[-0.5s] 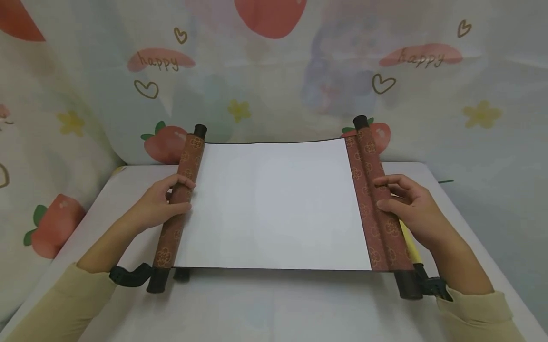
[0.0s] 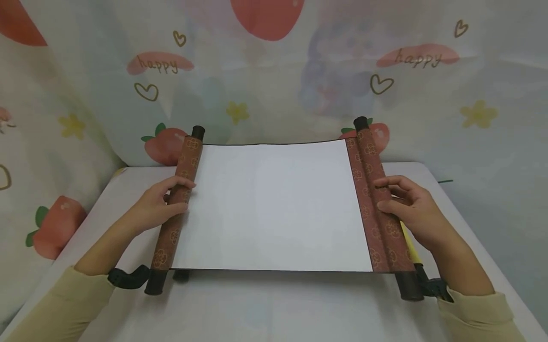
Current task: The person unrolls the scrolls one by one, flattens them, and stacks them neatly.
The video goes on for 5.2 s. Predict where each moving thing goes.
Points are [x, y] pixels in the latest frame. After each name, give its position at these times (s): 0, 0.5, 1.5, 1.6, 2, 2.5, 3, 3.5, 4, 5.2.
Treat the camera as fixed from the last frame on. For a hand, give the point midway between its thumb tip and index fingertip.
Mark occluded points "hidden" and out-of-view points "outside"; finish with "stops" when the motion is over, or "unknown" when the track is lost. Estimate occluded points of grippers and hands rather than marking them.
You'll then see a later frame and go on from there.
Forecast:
red-bordered white scroll: [277, 204] [276, 203] [274, 204] [274, 205] [274, 207] [272, 207] [274, 209] [275, 209] [277, 210] [274, 217]
left hand: [201, 196] [200, 194] [195, 194] [195, 194] [199, 195] [193, 194] [190, 193] [193, 196] [189, 197] [188, 198]
right hand: [383, 193] [385, 193] [388, 194] [389, 194] [389, 195] [387, 197] [388, 198] [391, 198] [391, 198] [385, 208]

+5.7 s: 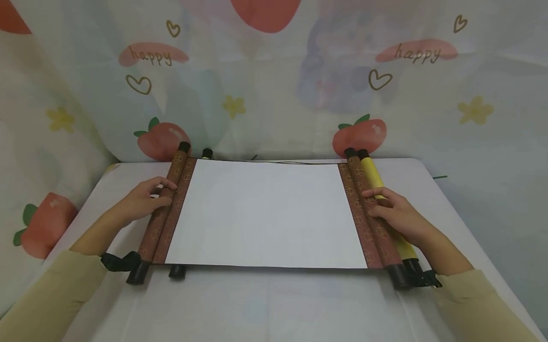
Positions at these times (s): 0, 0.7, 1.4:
right hand: [374, 202] [366, 197] [362, 201]

